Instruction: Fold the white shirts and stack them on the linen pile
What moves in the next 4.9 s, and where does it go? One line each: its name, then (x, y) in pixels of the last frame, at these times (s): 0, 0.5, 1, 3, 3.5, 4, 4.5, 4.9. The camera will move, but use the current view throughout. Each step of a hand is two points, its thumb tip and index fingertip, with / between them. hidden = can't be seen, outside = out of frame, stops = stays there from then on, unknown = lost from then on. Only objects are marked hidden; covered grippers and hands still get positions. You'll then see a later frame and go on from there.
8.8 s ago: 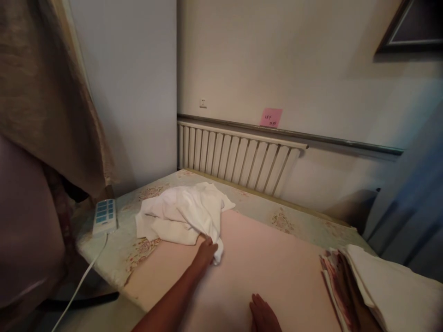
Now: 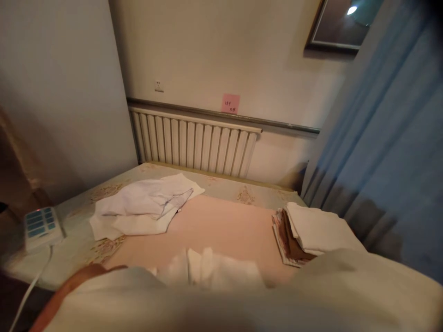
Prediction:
white long-sleeved shirt: hidden (225, 237) (224, 242) (226, 246) (226, 245) (221, 256) stops

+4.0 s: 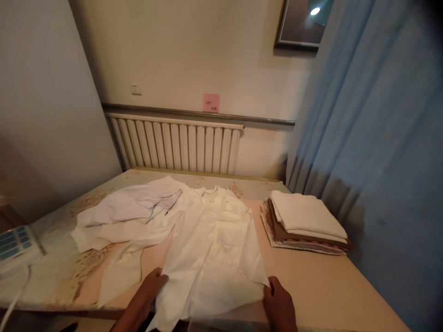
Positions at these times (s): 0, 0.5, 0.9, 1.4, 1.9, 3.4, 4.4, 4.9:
left hand: (168, 278)/(165, 279) (158, 288)/(162, 278) (152, 290)/(155, 279) (150, 294)/(155, 277) (147, 296)/(152, 279) (177, 306)/(179, 314) (170, 298)/(170, 304) (191, 307)/(190, 313)
right hand: (268, 285)/(265, 288) (271, 283)/(266, 282) (280, 291)/(278, 294) (281, 286)/(279, 289) (288, 292)/(286, 297) (232, 301)/(226, 292) (224, 290)/(221, 296) (281, 261)/(282, 262)

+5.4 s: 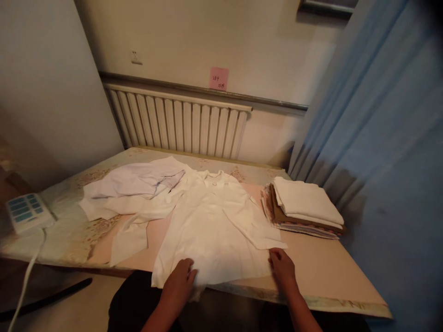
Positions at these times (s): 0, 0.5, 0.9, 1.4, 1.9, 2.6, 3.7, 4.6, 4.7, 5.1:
white long-sleeved shirt: (211, 228) (212, 227) (215, 226) (215, 228) (214, 229) (215, 225) (211, 206) (208, 210) (205, 207) (204, 205)
left hand: (192, 268)/(193, 264) (196, 264)/(196, 253) (191, 232)/(190, 226) (163, 255)/(160, 251) (153, 257)/(155, 247) (186, 226)/(186, 219) (191, 217)/(194, 211) stops
right hand: (272, 252)/(270, 252) (272, 253)/(269, 253) (272, 253)/(269, 253) (291, 256)/(290, 255) (287, 259)/(285, 251) (259, 231)/(255, 225) unknown

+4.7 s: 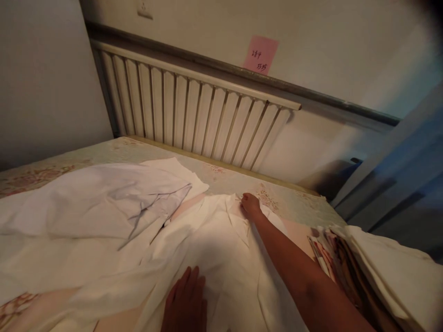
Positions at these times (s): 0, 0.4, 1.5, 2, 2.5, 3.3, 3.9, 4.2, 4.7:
white long-sleeved shirt: (225, 267) (225, 268) (228, 270) (227, 269) (226, 269) (239, 314) outside outside outside
left hand: (197, 297)/(205, 279) (198, 299)/(206, 280) (200, 299)/(206, 280) (198, 299)/(206, 280) (203, 299)/(207, 282) (204, 298)/(207, 287) outside outside/(221, 331) (198, 327)/(206, 324)

